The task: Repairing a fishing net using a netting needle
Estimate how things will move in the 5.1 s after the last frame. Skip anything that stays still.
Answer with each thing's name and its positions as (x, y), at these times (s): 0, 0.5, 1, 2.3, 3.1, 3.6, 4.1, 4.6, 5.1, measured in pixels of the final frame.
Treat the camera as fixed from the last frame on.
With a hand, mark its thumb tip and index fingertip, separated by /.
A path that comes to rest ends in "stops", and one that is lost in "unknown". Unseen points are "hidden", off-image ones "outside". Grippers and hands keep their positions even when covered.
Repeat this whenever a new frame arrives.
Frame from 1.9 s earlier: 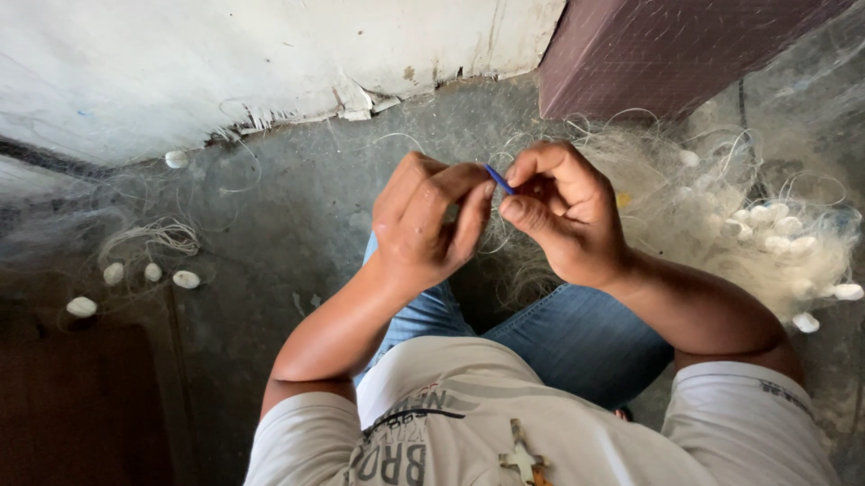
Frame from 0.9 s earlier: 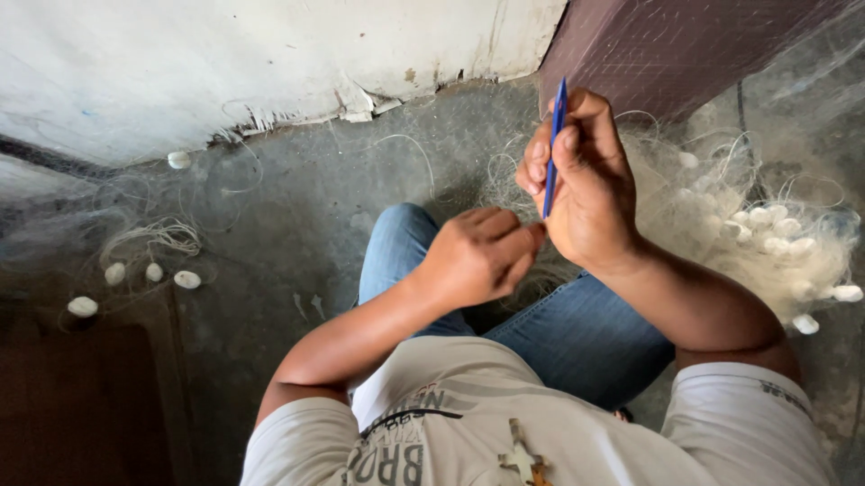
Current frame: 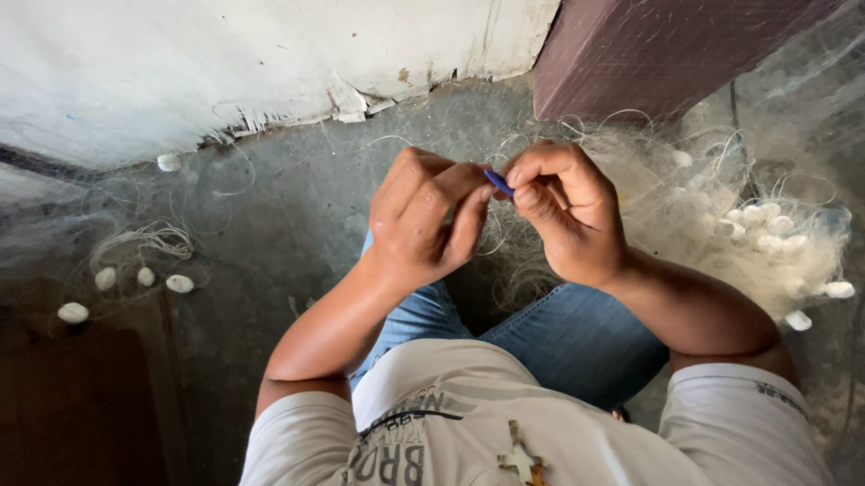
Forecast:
blue netting needle: (501, 184) (536, 177) (553, 142) (602, 102) (505, 180) (503, 182) (566, 164) (516, 171) (504, 197)
clear nylon fishing line: (493, 232) (497, 221) (545, 227) (551, 239) (490, 226) (495, 230) (547, 242) (500, 228) (488, 232)
left hand: (489, 187)/(489, 171) (488, 181)/(488, 177) (537, 255)/(537, 241) (523, 271)/(540, 260) (481, 188)/(485, 172) (492, 188)/(481, 175) (533, 268)/(539, 259) (489, 211)/(499, 200) (484, 203)/(488, 187)
right hand: (521, 188)/(516, 181) (526, 193)/(537, 177) (547, 143)/(557, 121) (597, 95)/(614, 77) (505, 199)/(520, 180) (506, 201)/(518, 186) (573, 151)/(574, 138) (531, 182)/(528, 169) (503, 221)/(516, 195)

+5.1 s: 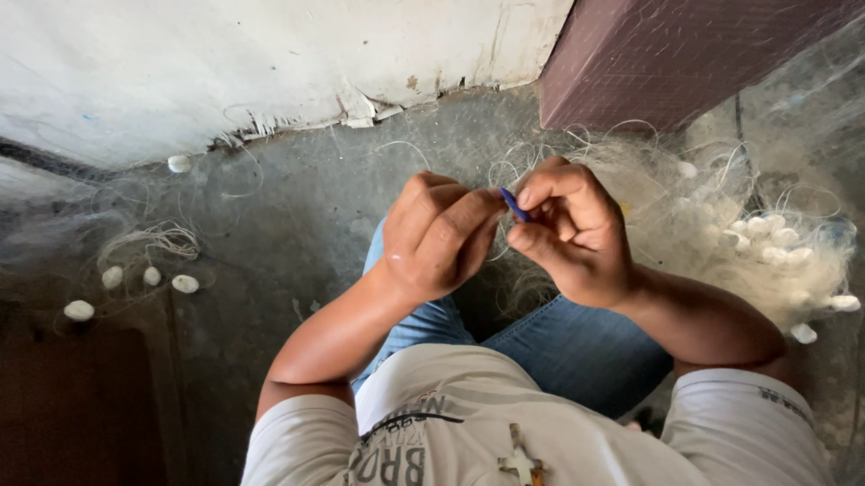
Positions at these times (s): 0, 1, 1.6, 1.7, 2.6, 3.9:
blue netting needle: (515, 205) (538, 157) (535, 192) (526, 187) (593, 168) (509, 196)
clear nylon fishing line: (499, 240) (529, 228) (500, 234) (499, 235) (567, 246) (504, 240)
left hand: (497, 211)/(501, 195) (517, 252)/(525, 251) (491, 208)/(490, 180) (484, 195)/(495, 175) (551, 268)/(561, 258) (497, 198)/(496, 188)
right hand: (514, 229)/(527, 204) (542, 177)/(551, 161) (539, 196)/(535, 176) (536, 203)/(532, 183) (605, 156)/(606, 148) (513, 217)/(523, 201)

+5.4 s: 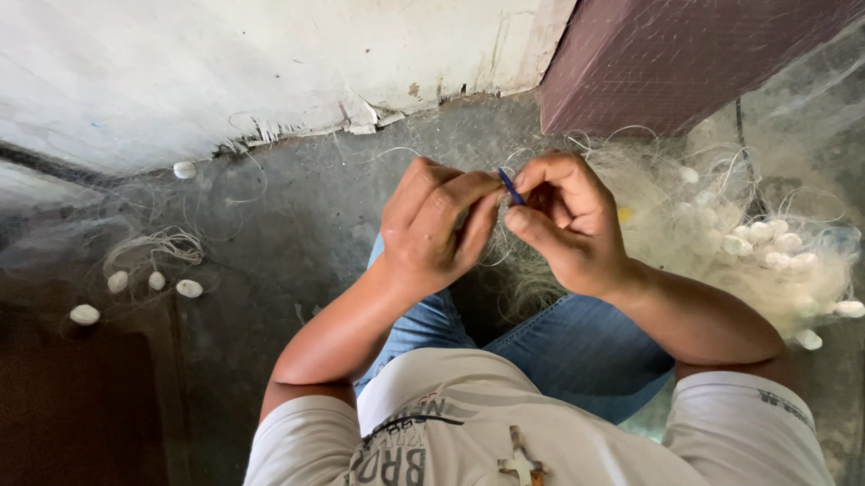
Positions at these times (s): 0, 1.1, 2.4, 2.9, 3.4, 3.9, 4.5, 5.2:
blue netting needle: (512, 189) (579, 168) (518, 191) (576, 174) (530, 176) (520, 200) (516, 198) (577, 178)
clear nylon fishing line: (501, 240) (552, 238) (504, 240) (557, 247) (508, 238) (500, 247) (504, 246) (553, 242)
left hand: (498, 193)/(500, 179) (535, 239)/(528, 246) (496, 180)/(500, 179) (549, 262)/(553, 252) (502, 190)/(512, 182) (503, 199)/(507, 182) (502, 201)/(505, 189) (539, 241)/(528, 251)
right hand: (512, 213)/(522, 190) (591, 148)/(588, 136) (526, 207)/(525, 193) (588, 160)/(589, 148) (540, 193)/(541, 174) (512, 222)/(530, 201) (518, 221)/(531, 205) (586, 165)/(583, 148)

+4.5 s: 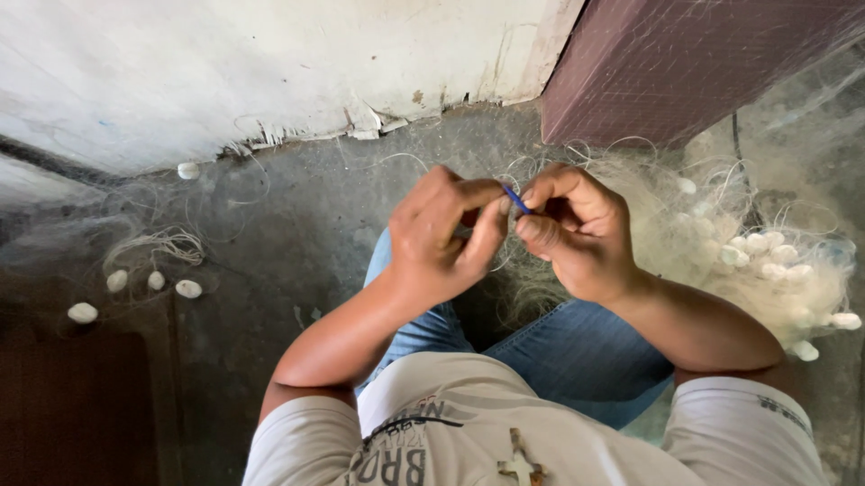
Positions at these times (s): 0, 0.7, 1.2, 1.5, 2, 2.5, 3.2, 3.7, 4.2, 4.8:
blue netting needle: (518, 201) (577, 183) (528, 195) (520, 197) (515, 201) (519, 210) (577, 181) (520, 190) (515, 178) (578, 148)
clear nylon fishing line: (506, 247) (553, 245) (499, 250) (497, 247) (498, 244) (499, 245) (554, 253) (498, 237) (508, 222) (538, 198)
left hand: (504, 202)/(508, 190) (539, 244)/(528, 254) (500, 208)/(509, 201) (499, 202)/(502, 194) (502, 205)/(498, 189) (499, 215)/(498, 196) (533, 272)/(546, 261) (487, 210)/(499, 197) (500, 175)/(504, 163) (533, 191)/(540, 187)
right hand: (519, 224)/(531, 209) (586, 170)/(583, 153) (542, 211)/(539, 191) (539, 211)/(533, 196) (515, 222)/(529, 200) (522, 234)/(537, 223) (591, 168)/(582, 150) (530, 198)/(519, 188) (517, 204)/(524, 183) (569, 168)/(584, 156)

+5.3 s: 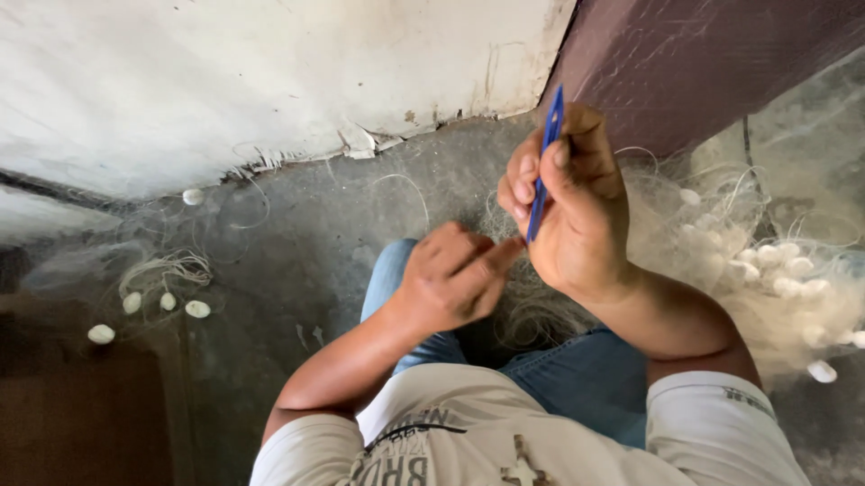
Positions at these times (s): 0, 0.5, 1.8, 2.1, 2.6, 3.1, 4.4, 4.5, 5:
blue netting needle: (545, 165) (489, 215) (542, 171) (490, 221) (451, 236) (428, 274) (391, 185) (392, 188) (382, 241)
clear nylon fishing line: (524, 248) (485, 272) (516, 258) (464, 246) (429, 261) (396, 309) (370, 295) (366, 294) (358, 313)
left hand: (499, 258)/(518, 242) (471, 229)/(476, 219) (502, 277)/(510, 258) (438, 241)/(455, 235) (403, 247)/(415, 241) (364, 292)/(367, 281) (361, 320)/(380, 310) (362, 306)/(370, 295) (309, 266)/(326, 255)
right hand: (552, 153)/(552, 137) (508, 223)/(504, 206) (556, 156)/(561, 131) (482, 229)/(504, 214) (462, 253)/(464, 238) (421, 292)/(440, 280) (397, 157)/(403, 162) (400, 160)/(401, 157) (398, 265)/(400, 232)

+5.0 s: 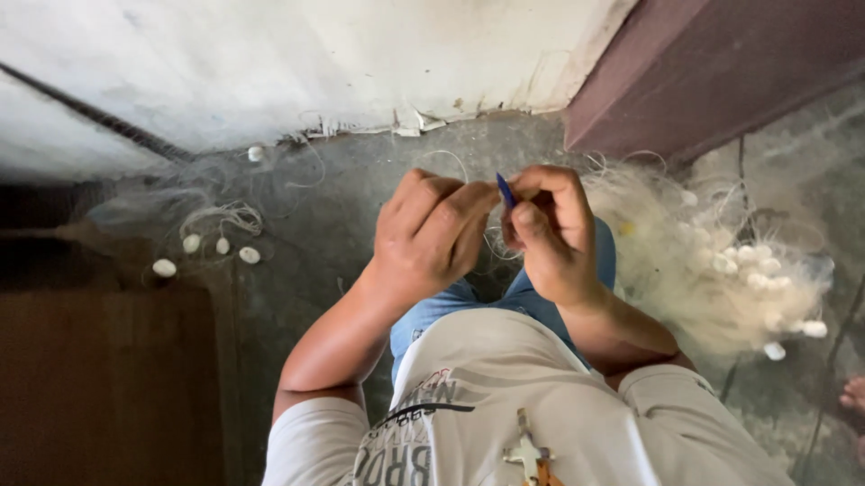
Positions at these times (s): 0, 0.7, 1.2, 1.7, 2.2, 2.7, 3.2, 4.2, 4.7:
blue netting needle: (506, 192) (504, 214) (489, 222) (556, 200) (567, 210) (517, 245) (509, 293) (497, 284) (543, 203)
clear nylon fishing line: (496, 236) (500, 245) (486, 241) (541, 263) (534, 251) (503, 253) (500, 284) (489, 272) (527, 276)
left hand: (486, 197)/(497, 190) (491, 216)/(498, 208) (477, 226)/(482, 223) (521, 281)/(538, 272) (513, 258)/(525, 249) (494, 263)/(498, 269) (499, 291)/(502, 286) (486, 265)/(484, 269) (517, 302)/(522, 294)
right hand: (519, 208)/(515, 187) (510, 229)/(516, 221) (490, 243)/(504, 232) (568, 192)/(552, 169) (576, 203)/(564, 182) (528, 252)/(508, 235) (522, 303)/(513, 286) (499, 299)/(507, 286) (549, 199)/(546, 192)

